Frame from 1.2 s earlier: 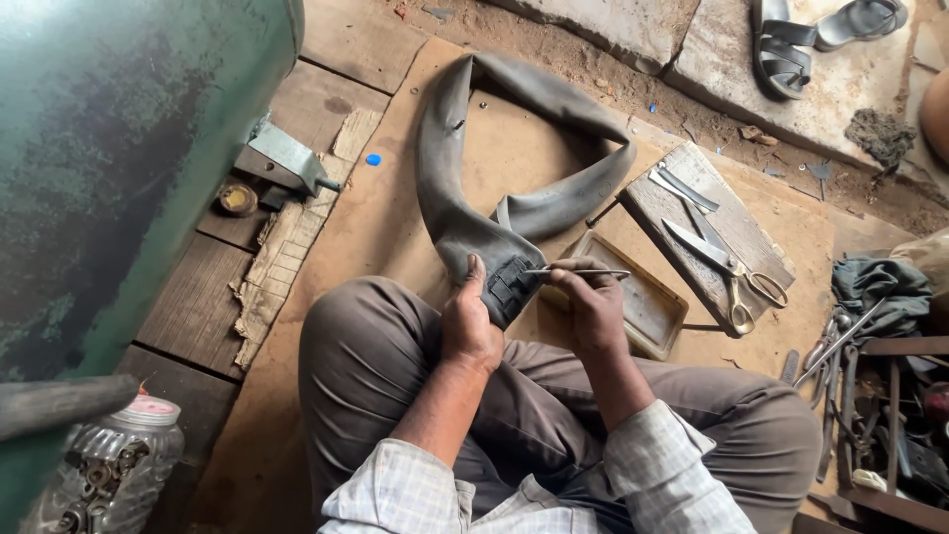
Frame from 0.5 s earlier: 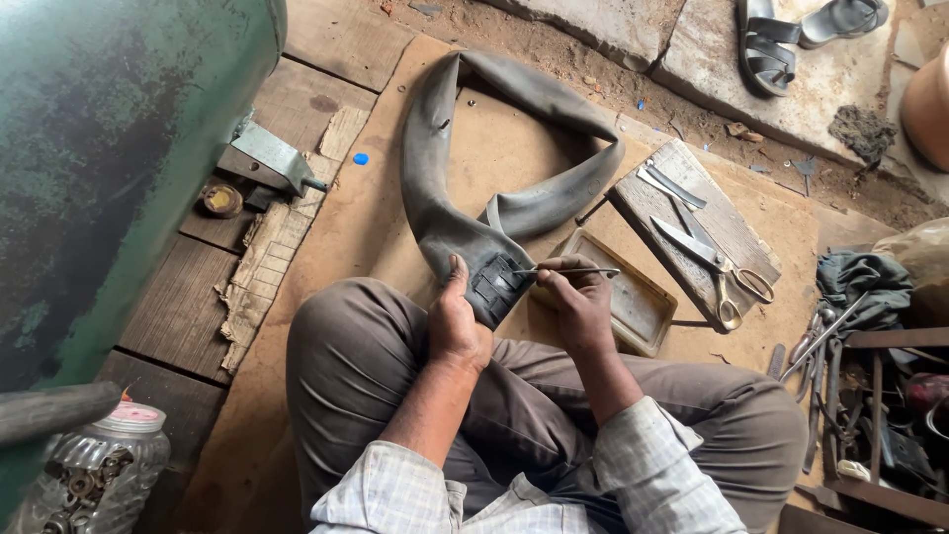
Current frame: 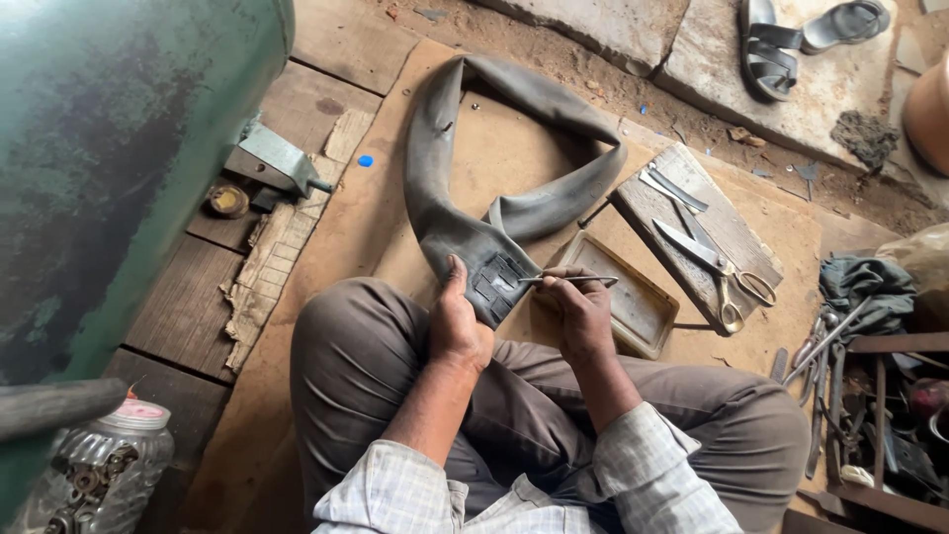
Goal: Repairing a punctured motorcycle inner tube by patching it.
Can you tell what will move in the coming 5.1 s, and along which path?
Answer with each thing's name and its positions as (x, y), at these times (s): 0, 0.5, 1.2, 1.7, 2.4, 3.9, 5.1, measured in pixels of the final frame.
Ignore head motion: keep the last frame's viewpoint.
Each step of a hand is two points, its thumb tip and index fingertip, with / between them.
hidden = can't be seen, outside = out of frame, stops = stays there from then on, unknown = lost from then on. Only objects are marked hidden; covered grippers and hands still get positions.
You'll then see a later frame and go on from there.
grey rubber inner tube: (436, 221) (435, 223) (434, 224) (448, 221) (459, 214) (448, 219) (484, 204)
thin metal pick tool: (569, 279) (571, 285) (588, 292) (573, 310) hidden hidden hidden
brass-handled scissors: (721, 266) (721, 266) (721, 266) (721, 266) (721, 266) (721, 266) (831, 405)
yellowish plastic box lid: (624, 294) (624, 294) (624, 294) (624, 294) (624, 294) (628, 271) (629, 298)
left hand: (450, 257)/(472, 246) (449, 255)/(473, 244) (451, 255)/(477, 246) (454, 257)/(479, 249) (469, 254)/(486, 247) (456, 253)/(476, 247) (466, 251)/(484, 240)
right hand: (552, 280)/(550, 273) (554, 286)/(553, 279) (570, 294)/(561, 285) (580, 318)/(583, 321) (692, 232)/(697, 234) (647, 298)/(643, 281) (808, 410)/(823, 424)

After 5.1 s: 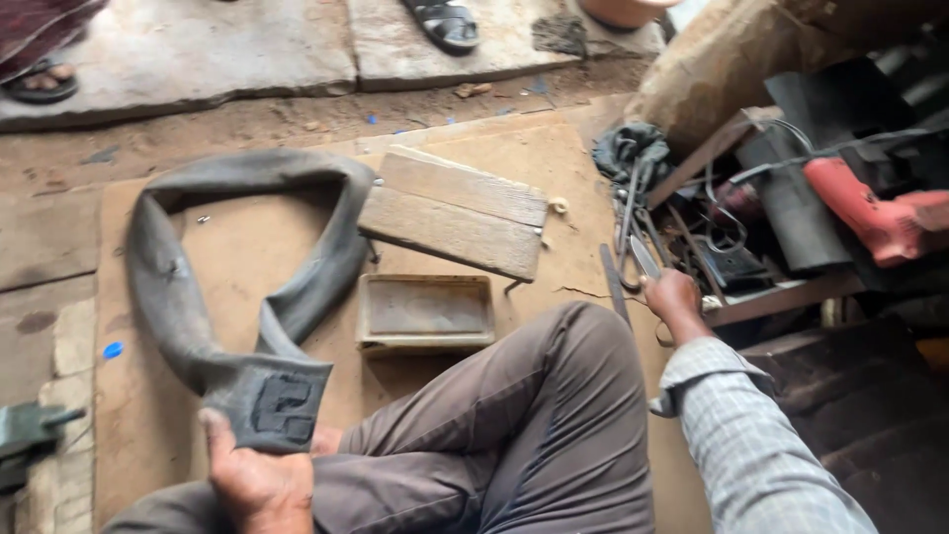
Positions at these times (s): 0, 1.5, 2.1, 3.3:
grey rubber inner tube: (193, 353) (190, 369) (197, 376) (182, 372)
brass-handled scissors: (649, 267) (650, 291) hidden hidden
small wooden stool: (454, 212) (448, 210) (558, 229) (583, 227)
yellowish plastic box: (426, 325) (426, 325) (426, 325) (492, 250)
yellowish plastic box lid: (426, 309) (426, 309) (426, 309) (490, 233)
left hand: (200, 415)/(228, 378) (195, 424)/(225, 384) (210, 419)/(239, 385) (213, 399)/(244, 372)
right hand: (642, 278)/(660, 280) (418, 216)/(438, 175) (597, 213)/(618, 222) (471, 254)/(475, 210)

